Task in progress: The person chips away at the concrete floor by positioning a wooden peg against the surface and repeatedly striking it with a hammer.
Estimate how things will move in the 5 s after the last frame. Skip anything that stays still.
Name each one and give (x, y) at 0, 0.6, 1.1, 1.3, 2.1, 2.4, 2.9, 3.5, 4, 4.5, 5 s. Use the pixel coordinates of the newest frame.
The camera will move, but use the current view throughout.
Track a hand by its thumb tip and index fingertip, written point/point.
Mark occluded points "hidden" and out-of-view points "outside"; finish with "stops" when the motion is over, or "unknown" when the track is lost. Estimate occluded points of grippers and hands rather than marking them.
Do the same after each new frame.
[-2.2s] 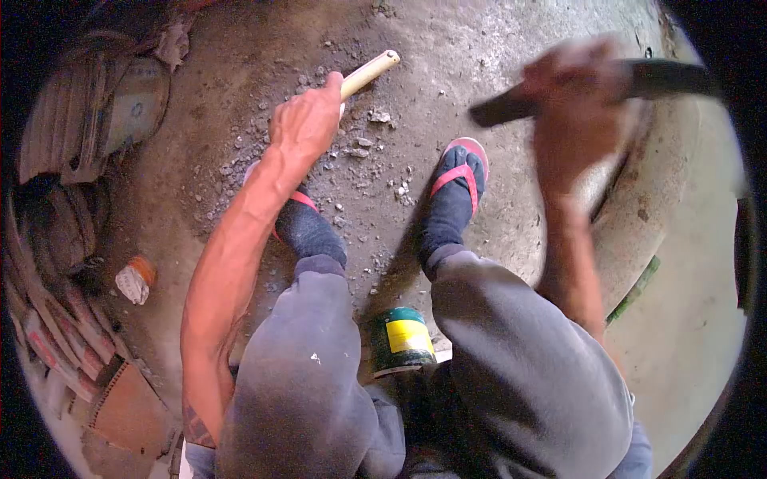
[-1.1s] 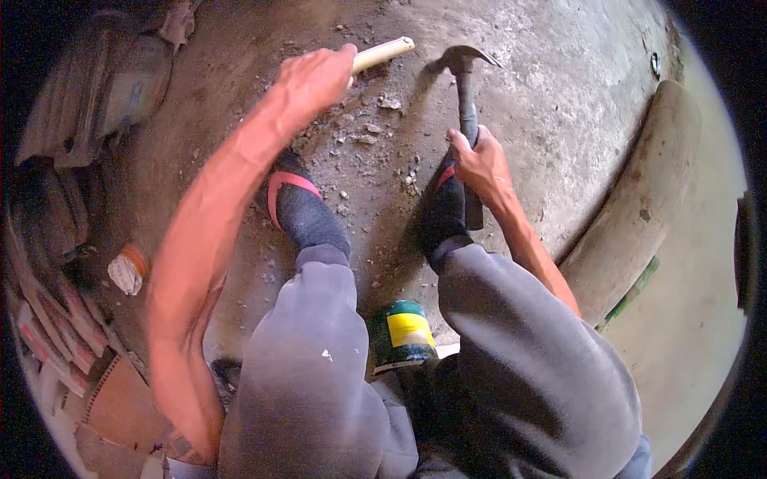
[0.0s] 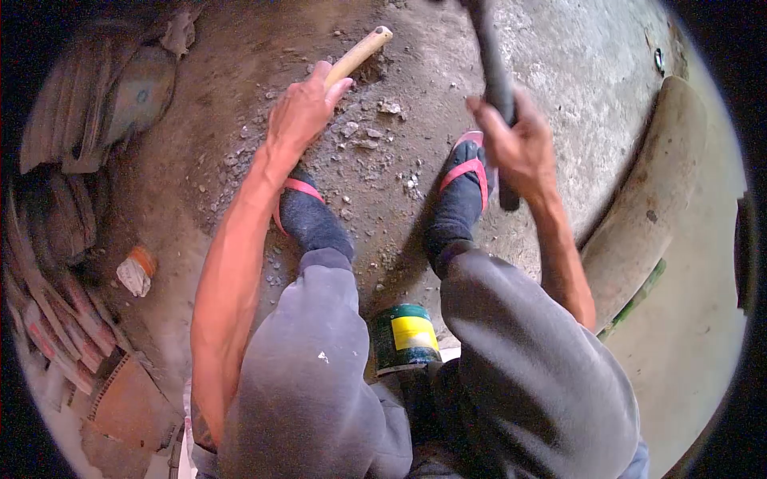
claw hammer with dark wrapped handle: (495, 78) (436, 77) (480, 52) (482, 76) (486, 62) (573, 48) (637, 39) (469, 136) (472, 132) (457, 55) (524, 30)
pale wooden peg: (351, 61) (355, 68) (362, 61) (364, 61) (368, 64) (373, 63) (373, 63) (329, 66) (343, 52) (351, 56) (348, 60)
left hand: (349, 82)/(326, 77) (352, 88)/(331, 81) (354, 86)/(331, 81) (357, 84)/(334, 79) (362, 89)/(339, 83) (367, 85)/(344, 80) (369, 86)/(346, 81) (331, 85)/(310, 87) (342, 73)/(324, 71) (347, 81)/(326, 75) (346, 83)/(326, 77)
right hand: (472, 103)/(483, 107) (443, 119)/(466, 117) (459, 94)/(474, 99) (469, 105)/(485, 114) (471, 87)/(485, 96) (505, 53)/(512, 68) (584, 17)/(570, 35) (458, 160)/(470, 166) (464, 156)/(474, 156) (441, 82)/(461, 82) (473, 50)/(485, 58)

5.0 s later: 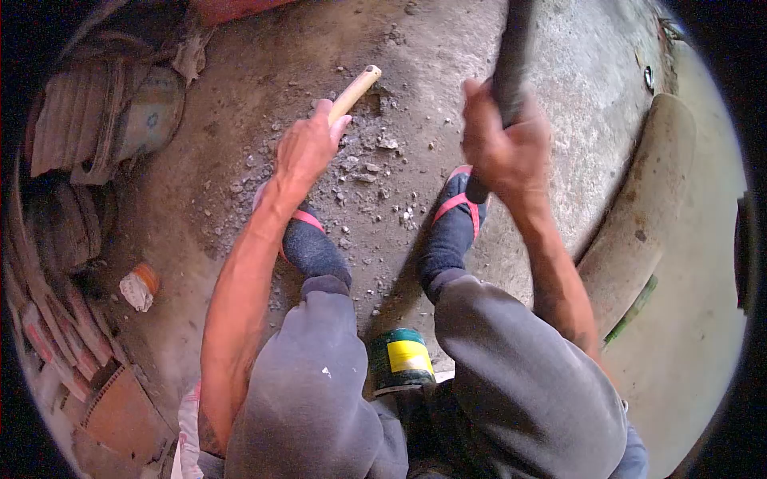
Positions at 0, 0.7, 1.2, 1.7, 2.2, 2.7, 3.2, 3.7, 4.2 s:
claw hammer with dark wrapped handle: (509, 74) (473, 124) (460, 105) (470, 95) (461, 103) (469, 98) (441, 112) (456, 103) (452, 119)
left hand: (346, 119)/(328, 112) (343, 119)/(325, 114) (339, 127)/(320, 122) (342, 129)/(323, 122) (336, 122)/(319, 118) (335, 126)/(316, 121) stops
right hand: (461, 97)/(473, 102) (458, 153)/(474, 157) (437, 137)/(462, 138) (434, 126)/(456, 126) (439, 129)/(456, 134) (442, 127)/(464, 127) (422, 143)/(446, 139) (431, 131)/(451, 131) (438, 146)/(456, 149)

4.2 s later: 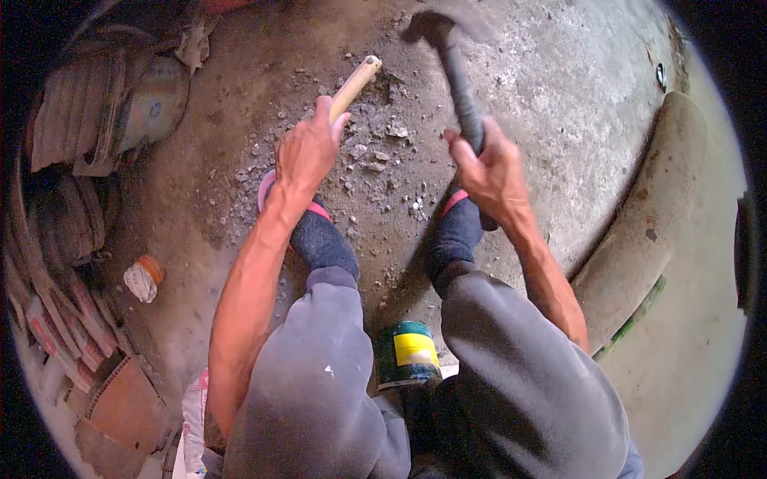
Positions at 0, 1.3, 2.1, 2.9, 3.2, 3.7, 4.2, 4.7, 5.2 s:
claw hammer with dark wrapped handle: (465, 108) (444, 129) (468, 169) stops
pale wooden peg: (350, 90) (354, 92) (353, 137) (343, 138) (377, 58) (432, 44) (440, 44) (425, 54) (393, 80)
left hand: (345, 117)/(326, 109) (347, 121)/(329, 113) (352, 162)/(341, 156) (342, 161)/(334, 157) (374, 78)/(365, 78) (432, 57)/(418, 54) (439, 58)/(424, 50) (420, 72)/(406, 61) (387, 102)/(375, 87)
right hand: (451, 135)/(469, 139) (444, 170)/(461, 167) (458, 188)/(464, 195) (455, 187)/(459, 191) (457, 187)/(462, 192) stops

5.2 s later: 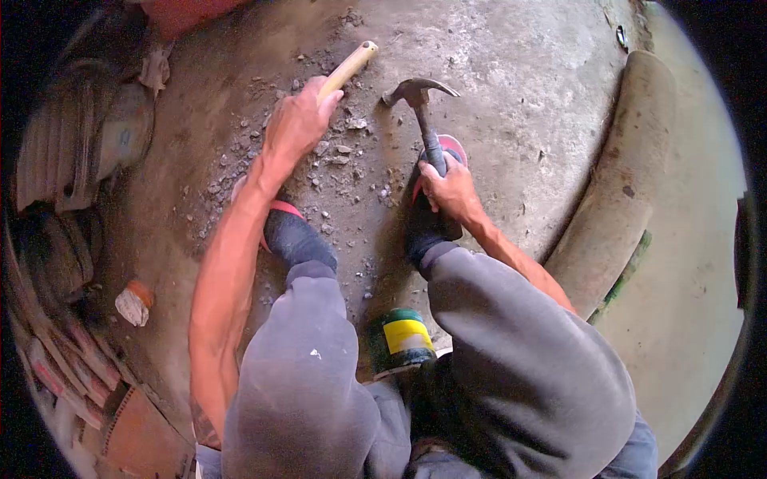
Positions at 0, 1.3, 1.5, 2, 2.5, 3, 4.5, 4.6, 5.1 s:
claw hammer with dark wrapped handle: (431, 144) (429, 145) (431, 144) (431, 144) (432, 144) (431, 146) (424, 64) (490, 23) (432, 59)
pale wooden peg: (343, 73) (295, 111) (317, 81) (322, 38) (302, 70) (296, 69) (322, 78) stops
left hand: (338, 94)/(327, 82) (296, 131)/(289, 123) (317, 99)/(308, 93) (322, 52)/(311, 51) (300, 90)/(291, 82) (296, 87)/(288, 81) (318, 99)/(303, 86) stops
right hand: (424, 166)/(430, 171) (418, 165)/(423, 171) (418, 165)/(424, 171) (421, 164)/(426, 170) (422, 165)/(427, 170) (419, 164)/(424, 170) (412, 87)/(427, 98) (451, 36)/(457, 59) (418, 84)/(432, 94)

